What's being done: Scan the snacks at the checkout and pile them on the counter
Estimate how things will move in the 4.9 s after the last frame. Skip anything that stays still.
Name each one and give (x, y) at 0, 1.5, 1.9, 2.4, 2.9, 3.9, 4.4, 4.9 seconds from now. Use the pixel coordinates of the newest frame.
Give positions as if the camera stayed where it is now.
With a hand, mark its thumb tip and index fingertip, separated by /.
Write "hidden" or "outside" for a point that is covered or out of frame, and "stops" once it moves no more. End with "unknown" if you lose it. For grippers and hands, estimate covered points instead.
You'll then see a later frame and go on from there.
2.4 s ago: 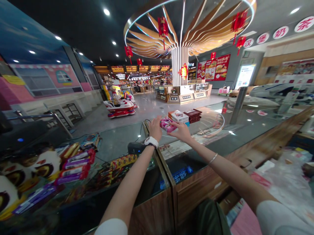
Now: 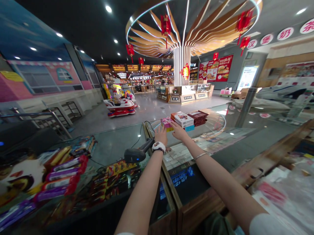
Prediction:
purple candy roll: hidden (44, 206) (44, 206) (44, 206) (45, 214) (103, 156) (130, 143) (128, 147)
left hand: (163, 136)/(167, 128) (99, 178)/(96, 158) (52, 207)/(54, 185) (47, 215)/(59, 190) (49, 216)/(61, 198) (103, 158)/(106, 147) (127, 147)/(128, 136) (125, 149)/(127, 139)
right hand: (174, 132)/(169, 123) (114, 175)/(105, 156) (79, 201)/(70, 180) (78, 202)/(72, 190) (82, 200)/(78, 193) (122, 151)/(117, 142) (140, 140)/(137, 135) (139, 144)/(135, 138)

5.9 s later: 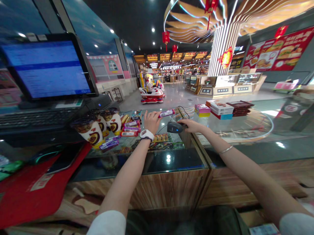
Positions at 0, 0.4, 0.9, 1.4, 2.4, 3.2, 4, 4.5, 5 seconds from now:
purple candy roll: (166, 114) (166, 113) (165, 114) (164, 116) (163, 116) (166, 116) (174, 118) (198, 118) (210, 121)
black barcode scanner: (176, 127) (176, 128) (185, 110) (180, 119) (179, 122) (174, 129) (172, 127) stops
left hand: (162, 118)/(161, 112) (161, 118)/(161, 112) (160, 118)/(161, 113) (159, 120)/(159, 115) (159, 120)/(159, 116) (161, 120)/(161, 115) (167, 121)/(169, 116) (190, 127)/(193, 123) (203, 128)/(205, 125)
right hand: (186, 130)/(176, 124) (184, 129)/(175, 125) (187, 119)/(184, 110) (183, 124)/(179, 118) (182, 127)/(177, 119) (183, 130)/(174, 126) (181, 120)/(177, 116) (205, 119)/(201, 117) (218, 124)/(214, 120)

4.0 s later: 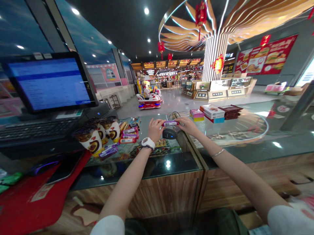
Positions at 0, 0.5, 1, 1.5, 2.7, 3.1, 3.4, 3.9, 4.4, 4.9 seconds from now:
purple candy roll: (170, 123) (193, 123) (205, 125) (212, 122) (209, 120) stops
left hand: (164, 127)/(166, 122) (185, 132)/(188, 128) (199, 132)/(201, 129) (202, 130)/(207, 127) (204, 129)/(206, 127) (203, 129)/(205, 127) (203, 130)/(204, 127) (191, 127)/(192, 122) (159, 136)/(161, 128) (130, 139)/(131, 131)
right hand: (177, 125)/(173, 122) (199, 124)/(196, 122) (212, 127)/(209, 124) (214, 128)/(215, 124) (204, 125)/(207, 120) (204, 126)/(207, 122) (207, 125)/(208, 121) (196, 128)/(195, 118) (170, 138)/(166, 126) (141, 142)/(138, 130)

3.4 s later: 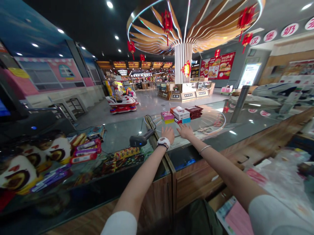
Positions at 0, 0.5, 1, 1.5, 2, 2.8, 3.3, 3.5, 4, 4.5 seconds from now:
red candy roll: (84, 158) (84, 158) (84, 158) (84, 158) (84, 158) (92, 160) (115, 141) (126, 136) (137, 132) (135, 132)
left hand: (173, 134)/(174, 130) (160, 134)/(162, 127) (126, 149)/(128, 140) (86, 160)/(89, 148) (82, 171)/(88, 160) (89, 164)/(91, 158) (111, 145)/(113, 139) (122, 139)/(123, 133) (132, 136)/(132, 129) (130, 137)/(131, 132)
right hand: (177, 129)/(179, 124) (166, 133)/(165, 123) (138, 149)/(133, 137) (103, 160)/(98, 146) (99, 167)/(96, 157) (105, 157)/(103, 155) (126, 139)/(123, 137) (136, 134)/(133, 132) (144, 132)/(141, 129) (145, 131)/(141, 126)

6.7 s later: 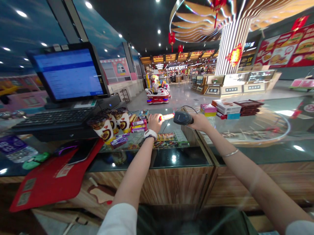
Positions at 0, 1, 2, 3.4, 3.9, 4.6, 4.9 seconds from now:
black barcode scanner: (183, 118) (182, 119) (180, 127) stops
red candy roll: (167, 117) (168, 115) (170, 115) (221, 119) (230, 119) (224, 113) (223, 115)
left hand: (162, 120)/(163, 117) (163, 119)/(164, 116) (164, 118)/(165, 115) (211, 124)/(215, 117) (220, 127)/(222, 121) (219, 127)/(221, 123) (220, 127)/(221, 123)
right hand: (185, 125)/(185, 119) (186, 125)/(184, 118) (188, 129)/(178, 126) (229, 124)/(226, 120) (233, 125)/(233, 122) (226, 120)/(227, 116) (224, 126)/(225, 118)

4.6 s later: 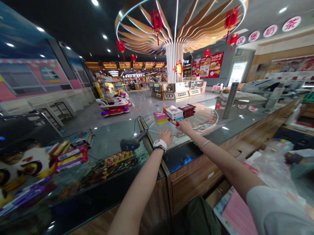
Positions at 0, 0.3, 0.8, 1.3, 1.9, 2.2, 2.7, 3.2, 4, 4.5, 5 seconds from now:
purple Mentos roll: (70, 158) (70, 158) (70, 158) (70, 158) (70, 158) (70, 158) (70, 158) (70, 158) (77, 174) (91, 154) (122, 135)
left hand: (172, 135)/(173, 131) (173, 135)/(173, 131) (172, 135)/(172, 132) (171, 135)/(171, 130) (141, 142)/(143, 133) (113, 148)/(116, 139) (70, 164)/(71, 152) (73, 177)/(74, 163) (73, 178)/(80, 169) (90, 157)/(94, 149) (118, 139)/(120, 133)
right hand: (177, 127)/(177, 123) (176, 133)/(176, 125) (171, 132)/(172, 124) (173, 131)/(172, 125) (152, 140)/(148, 129) (128, 150)/(122, 138) (92, 168)/(84, 153) (90, 175)/(85, 160) (95, 168)/(89, 165) (105, 151)/(99, 149) (130, 134)/(127, 131)

